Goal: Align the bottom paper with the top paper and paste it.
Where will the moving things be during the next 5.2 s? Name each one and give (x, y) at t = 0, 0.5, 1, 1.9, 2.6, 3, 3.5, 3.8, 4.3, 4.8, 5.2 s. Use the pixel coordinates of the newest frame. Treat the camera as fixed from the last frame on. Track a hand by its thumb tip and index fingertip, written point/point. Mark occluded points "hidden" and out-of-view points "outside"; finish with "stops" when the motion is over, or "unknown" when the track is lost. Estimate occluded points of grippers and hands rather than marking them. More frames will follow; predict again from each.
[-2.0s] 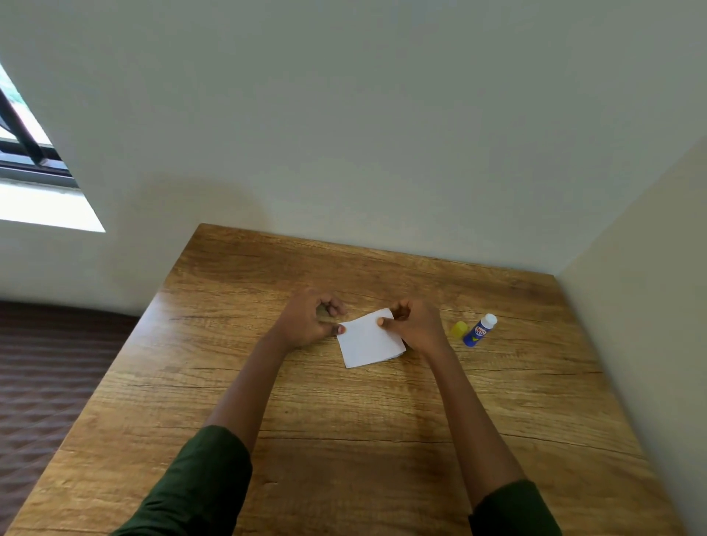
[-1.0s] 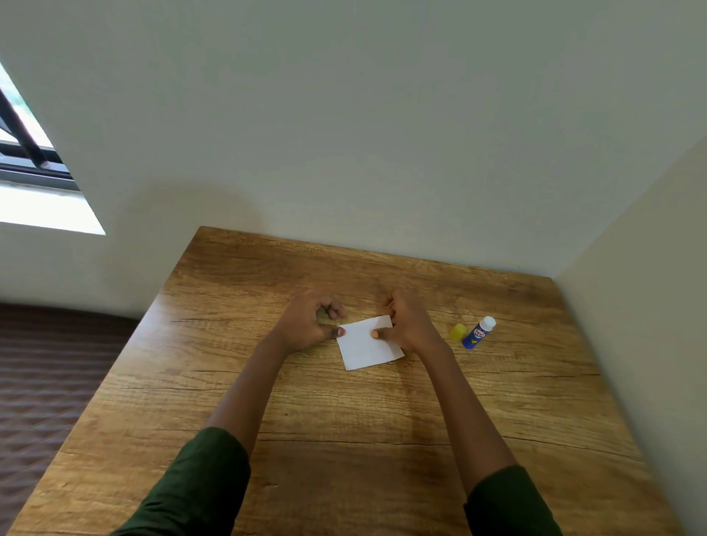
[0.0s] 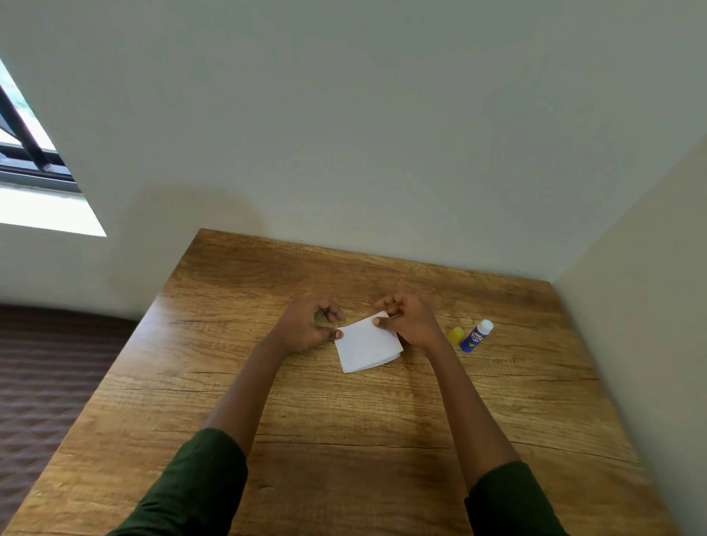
white paper sheets: (368, 343) (368, 343) (368, 344) (385, 325) (390, 318) (388, 313) (378, 300) (385, 291) (387, 285) (396, 282) (390, 280)
left hand: (343, 337)/(341, 320) (342, 337)/(342, 321) (343, 338)/(344, 321) (381, 303)/(382, 303) (375, 290)/(380, 295) (366, 284)/(373, 286) (354, 273)/(364, 280) (369, 279)/(360, 270) (388, 305)/(376, 277) (376, 299)/(377, 285) (370, 297)/(372, 286)
right hand: (373, 320)/(376, 308) (376, 316)/(382, 305) (377, 319)/(383, 306) (383, 299)/(388, 298) (410, 294)/(410, 293) (407, 293)/(405, 288) (394, 318)/(400, 294) (403, 313)/(413, 291) (405, 309)/(416, 284) (396, 299)/(422, 278) (412, 302)/(443, 279)

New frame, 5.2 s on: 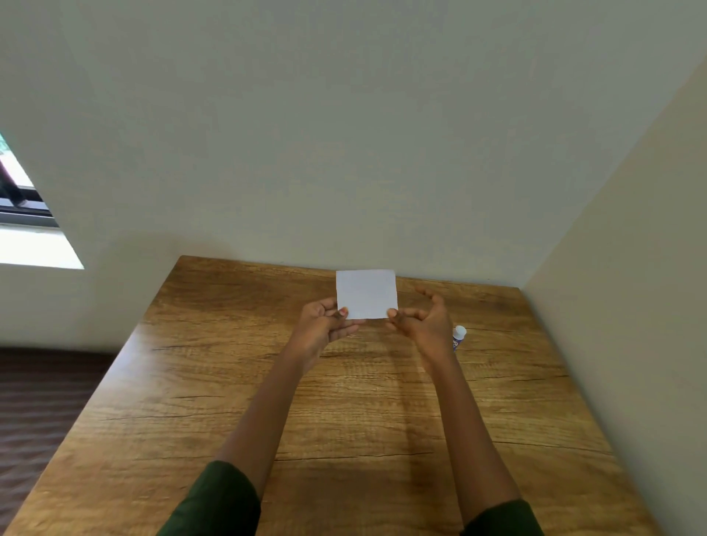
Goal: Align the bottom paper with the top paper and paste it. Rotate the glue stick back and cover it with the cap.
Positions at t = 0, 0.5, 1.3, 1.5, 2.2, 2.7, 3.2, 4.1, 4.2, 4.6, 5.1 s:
white paper sheets: (367, 294) (375, 314) (383, 311) (384, 308) (378, 319) (366, 311) (365, 339) (362, 349) stops
blue glue stick: (457, 337) (457, 337) (457, 337) (457, 337) (457, 337) (457, 337) (457, 337) (459, 343) (458, 339) (427, 306) (379, 315)
left hand: (348, 312)/(351, 301) (351, 314)/(363, 313) (362, 300)/(368, 303) (362, 303)/(372, 305) (358, 306)/(359, 304) (343, 308)/(340, 306) (336, 335)/(335, 331) (346, 326)/(344, 325) (349, 324)/(346, 324) (371, 318)/(371, 309) (366, 309)/(382, 308)
right hand: (388, 313)/(416, 290) (364, 299)/(366, 274) (356, 275)/(357, 267) (356, 274)/(356, 263) (350, 288)/(349, 273) (381, 306)/(397, 292) (380, 345)/(393, 331) (444, 360)/(456, 349) (444, 354)/(452, 344) (409, 323)/(413, 311) (369, 329)/(360, 328)

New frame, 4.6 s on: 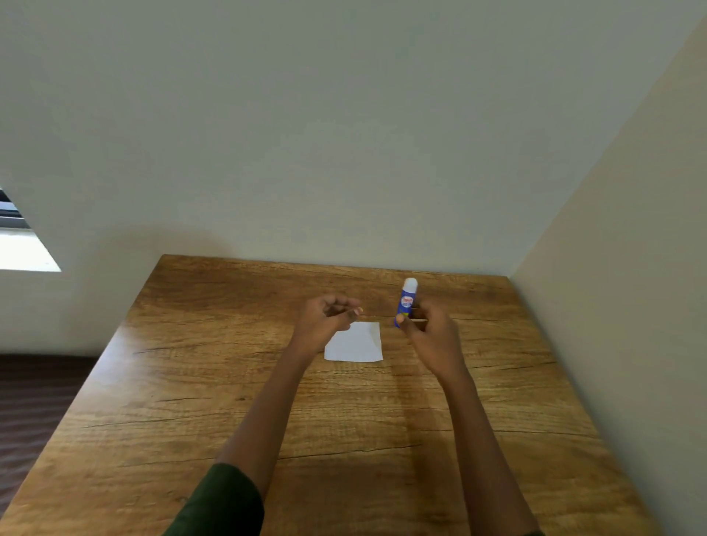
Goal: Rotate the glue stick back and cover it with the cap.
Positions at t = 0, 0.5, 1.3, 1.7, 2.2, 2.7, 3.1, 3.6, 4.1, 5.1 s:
blue glue stick: (405, 303) (353, 312) (348, 300) (347, 298) (350, 300) (348, 299) (343, 298) (337, 296) (342, 295) (345, 298)
left hand: (359, 312)/(359, 303) (353, 303)/(369, 301) (357, 294)/(364, 295) (356, 288)/(362, 291) (358, 292)/(364, 294) (358, 290)/(362, 292) (355, 288)/(361, 291) (352, 285)/(359, 289) (356, 287)/(362, 289) (361, 291)/(365, 292)
right hand: (398, 315)/(401, 303) (357, 324)/(348, 323) (348, 322)/(348, 321) (352, 314)/(345, 319) (348, 317)/(347, 317) (341, 321)/(354, 321) (349, 314)/(344, 318) (345, 311)/(335, 316) (340, 317)/(344, 317) (351, 316)/(348, 321)

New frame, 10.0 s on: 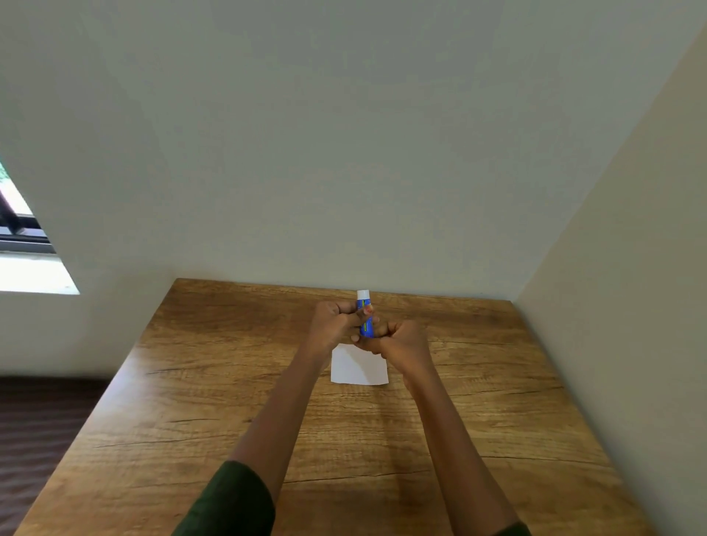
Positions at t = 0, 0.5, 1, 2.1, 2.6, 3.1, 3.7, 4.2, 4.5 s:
blue glue stick: (366, 315) (363, 314) (364, 313) (367, 315) (370, 316) (368, 317) (361, 321) (365, 329) (367, 331)
yellow glue stick cap: hidden hidden hidden hidden hidden hidden (422, 356) (414, 348) (386, 303)
left hand: (373, 308)/(375, 309) (372, 306)/(374, 308) (372, 307)/(373, 307) (376, 305)/(376, 307) (380, 309)/(380, 311) (377, 311)/(377, 312) (369, 316)/(368, 312) (375, 326)/(371, 319) (377, 329)/(373, 321)
right hand: (353, 341)/(362, 341) (361, 336)/(356, 337) (360, 337)/(352, 337) (356, 338)/(361, 338) (355, 342)/(365, 344) (362, 342)/(363, 340) (421, 343)/(433, 324) (418, 347)/(414, 346) (390, 300)/(385, 293)

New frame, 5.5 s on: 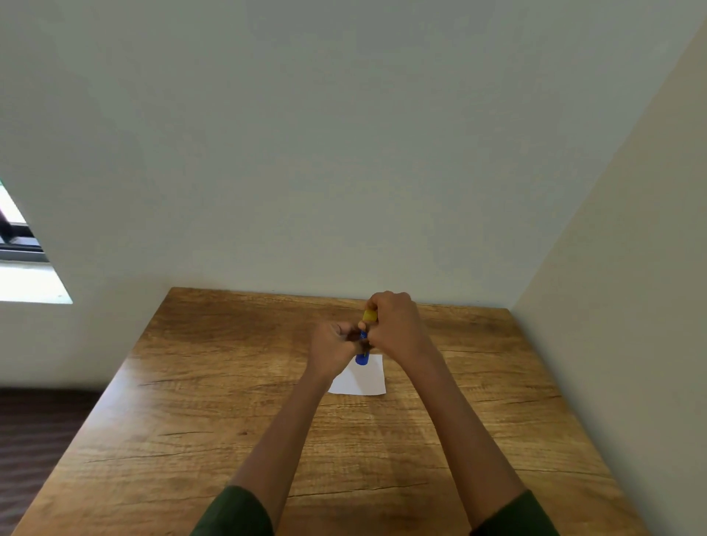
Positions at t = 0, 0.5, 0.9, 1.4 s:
blue glue stick: (365, 338) (366, 336) (394, 342) (403, 357)
yellow glue stick cap: (370, 316) (368, 319) (396, 327) (409, 345)
left hand: (364, 346)/(375, 335) (375, 342)/(375, 333) (379, 344)/(368, 321) (357, 326)/(348, 320)
right hand: (368, 328)/(367, 316) (367, 354)/(372, 338) (387, 354)/(393, 348) (402, 368)/(403, 355)

